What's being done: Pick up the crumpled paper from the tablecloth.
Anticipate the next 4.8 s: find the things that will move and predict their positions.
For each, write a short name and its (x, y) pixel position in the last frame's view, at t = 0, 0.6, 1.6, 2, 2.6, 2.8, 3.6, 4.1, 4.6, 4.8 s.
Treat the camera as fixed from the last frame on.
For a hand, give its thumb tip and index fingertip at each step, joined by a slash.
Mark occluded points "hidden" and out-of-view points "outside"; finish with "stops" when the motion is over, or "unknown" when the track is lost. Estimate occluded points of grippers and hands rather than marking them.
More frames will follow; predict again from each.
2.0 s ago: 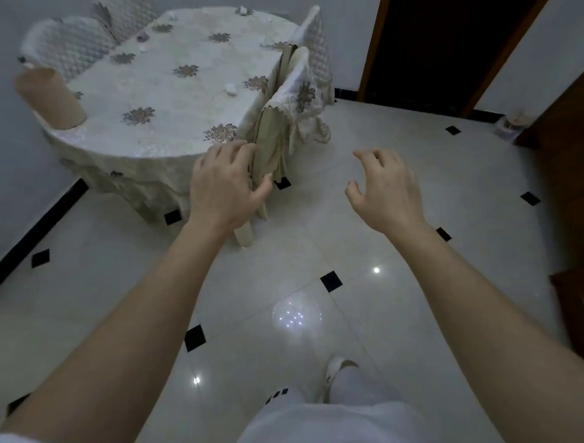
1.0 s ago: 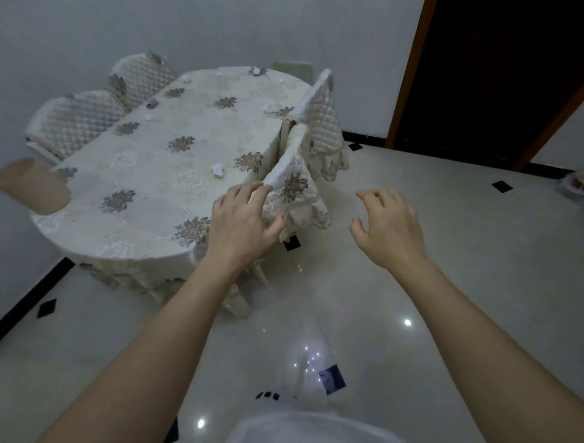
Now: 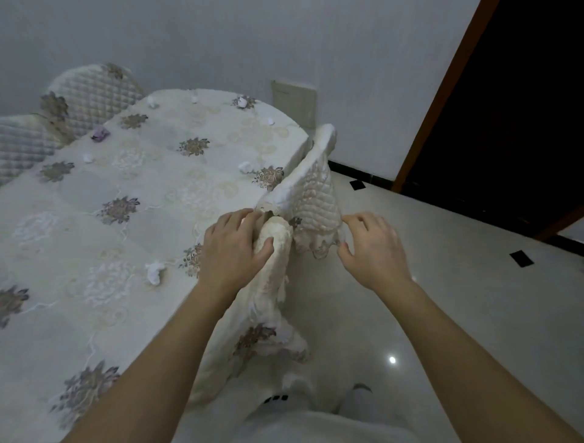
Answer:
crumpled white paper: (155, 271) (155, 271) (155, 271) (157, 266) (209, 208) (211, 205) (191, 173) (177, 199) (249, 321) (274, 390)
crumpled white paper: (245, 167) (245, 167) (245, 167) (245, 167) (243, 167) (245, 169) (226, 128) (194, 147) (196, 249) (197, 308)
left hand: (269, 239)/(259, 219) (245, 180)/(228, 174) (158, 263)/(136, 266) (161, 263)/(154, 264) (210, 202)/(206, 206) (213, 199)/(209, 202) (195, 166)/(191, 166) (181, 190)/(175, 190) (248, 307)/(245, 309) (274, 374)/(272, 374)
right hand: (347, 243)/(349, 227) (296, 153)/(289, 143) (243, 178)/(237, 171) (245, 176)/(238, 168) (246, 171)/(240, 164) (246, 171)/(245, 168) (224, 132)/(235, 134) (195, 152)/(199, 151) (201, 250)/(206, 249) (206, 309)/(210, 302)

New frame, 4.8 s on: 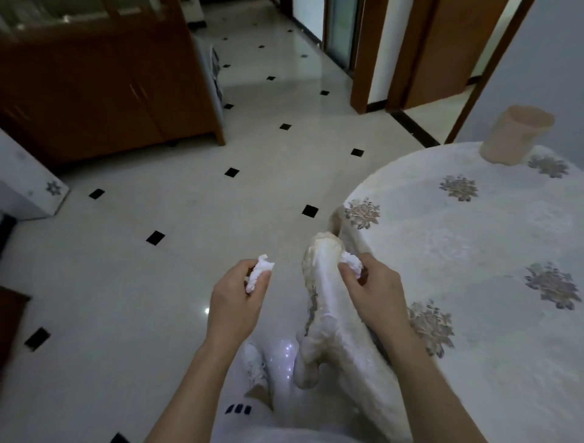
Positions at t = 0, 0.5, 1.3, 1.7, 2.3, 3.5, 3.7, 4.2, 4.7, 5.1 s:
crumpled white paper: (259, 271) (207, 198) (244, 118) (290, 90) (348, 70) (487, 61) (521, 70) (561, 110) (553, 132) (516, 142)
crumpled white paper: (351, 263) (267, 180) (283, 112) (328, 84) (379, 65) (516, 37) (550, 38) (559, 71) (541, 79) (543, 90)
left hand: (264, 275)/(266, 274) (201, 188)/(202, 191) (241, 103)/(241, 105) (289, 73)/(287, 77) (350, 50)/(349, 52) (492, 33)/(493, 36) (527, 38)/(527, 41) (569, 62)/(575, 66) (560, 78)/(568, 79) (555, 85)/(574, 90)
right hand: (344, 266)/(351, 277) (262, 182)/(268, 190) (279, 113)/(281, 119) (324, 84)/(325, 91) (375, 64)/(375, 71) (514, 35)/(509, 42) (548, 38)/(542, 45) (557, 74)/(549, 81) (542, 82)/(544, 89) (544, 88)/(554, 98)

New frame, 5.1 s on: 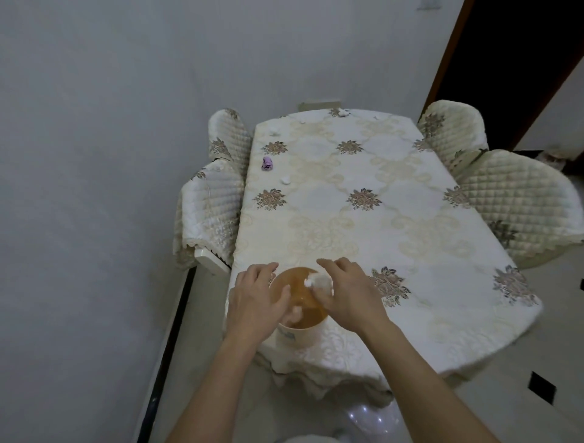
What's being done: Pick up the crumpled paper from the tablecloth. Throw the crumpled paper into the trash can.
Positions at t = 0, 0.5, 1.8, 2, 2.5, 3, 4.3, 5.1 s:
crumpled white paper: (318, 282) (311, 315) hidden hidden hidden hidden hidden hidden
left hand: (287, 287)/(278, 266) (280, 279)/(272, 256) (520, 361)/(526, 327) (580, 381)/outside outside outside outside outside
right hand: (312, 285)/(319, 262) (323, 270)/(328, 249) outside outside outside outside outside outside

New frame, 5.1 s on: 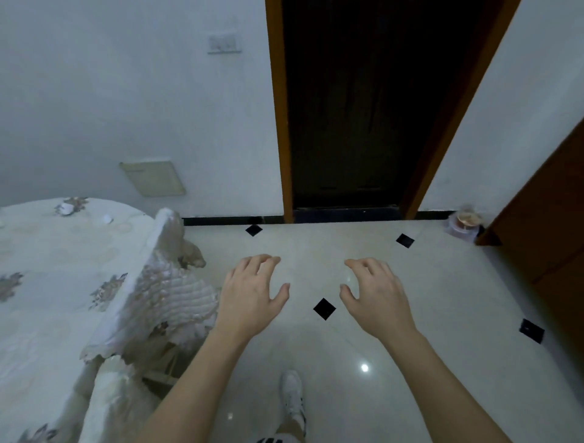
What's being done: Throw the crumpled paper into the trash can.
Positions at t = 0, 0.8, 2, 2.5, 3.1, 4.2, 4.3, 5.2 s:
left hand: (286, 285)/(275, 262) (237, 167)/(228, 157) (158, 123)/(145, 123) (84, 124)/(69, 126) (17, 163)/(2, 169) (104, 205)/(105, 216) (101, 207)/(102, 220) (107, 215)/(103, 219)
right hand: (346, 287)/(348, 266) (271, 161)/(272, 151) (178, 118)/(172, 114) (105, 119)/(98, 116) (37, 156)/(30, 157) (69, 200)/(51, 213) (69, 202)/(51, 215) (68, 207)/(65, 212)

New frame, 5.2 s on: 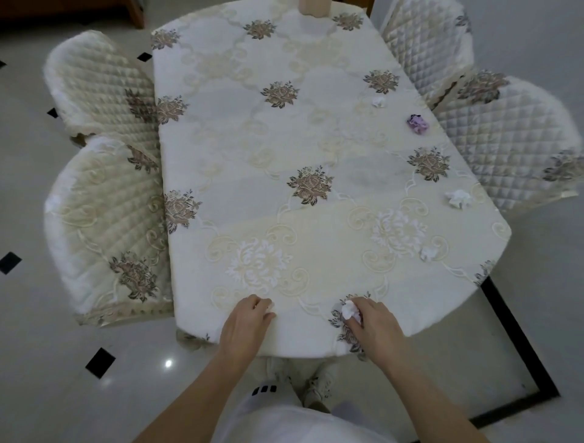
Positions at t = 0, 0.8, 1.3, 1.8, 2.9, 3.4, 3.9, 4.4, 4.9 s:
small crumpled white paper: (269, 307) (295, 260) (285, 231) (157, 335) outside outside outside outside outside
crumpled white paper with pointed tip: (350, 311) (396, 251) (397, 220) (267, 255) outside outside outside outside outside
left hand: (269, 321)/(267, 310) (300, 265)/(301, 261) (288, 235)/(289, 233) (163, 338)/(159, 340) outside outside outside outside outside
right hand: (346, 316)/(351, 308) (384, 254)/(393, 271) (384, 222)/(392, 242) (258, 263)/(281, 278) outside outside outside outside outside

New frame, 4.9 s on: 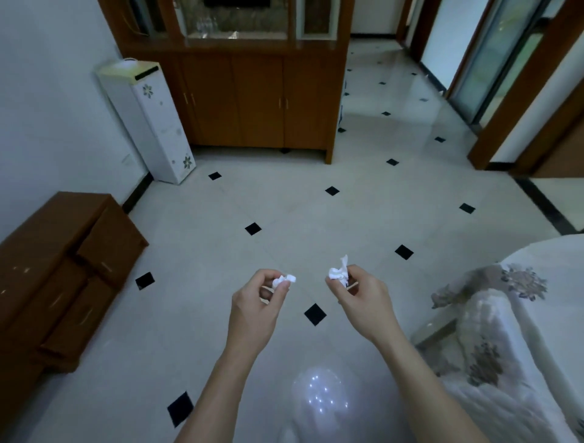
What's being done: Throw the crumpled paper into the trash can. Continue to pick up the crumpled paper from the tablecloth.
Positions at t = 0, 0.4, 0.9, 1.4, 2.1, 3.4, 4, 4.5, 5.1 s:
small crumpled white paper: (284, 280) (325, 216) (390, 155) (432, 131) (490, 98) outside outside outside outside
crumpled white paper with pointed tip: (339, 272) (374, 229) (426, 167) (461, 149) (509, 115) outside outside outside outside
left hand: (285, 282)/(284, 285) (326, 217)/(325, 218) (393, 155)/(391, 159) (436, 131)/(431, 134) (491, 98)/(488, 102) outside outside outside outside
right hand: (332, 279)/(347, 295) (366, 230)/(375, 246) (419, 168)/(425, 177) (455, 151)/(459, 158) (506, 112)/(505, 124) outside outside outside outside

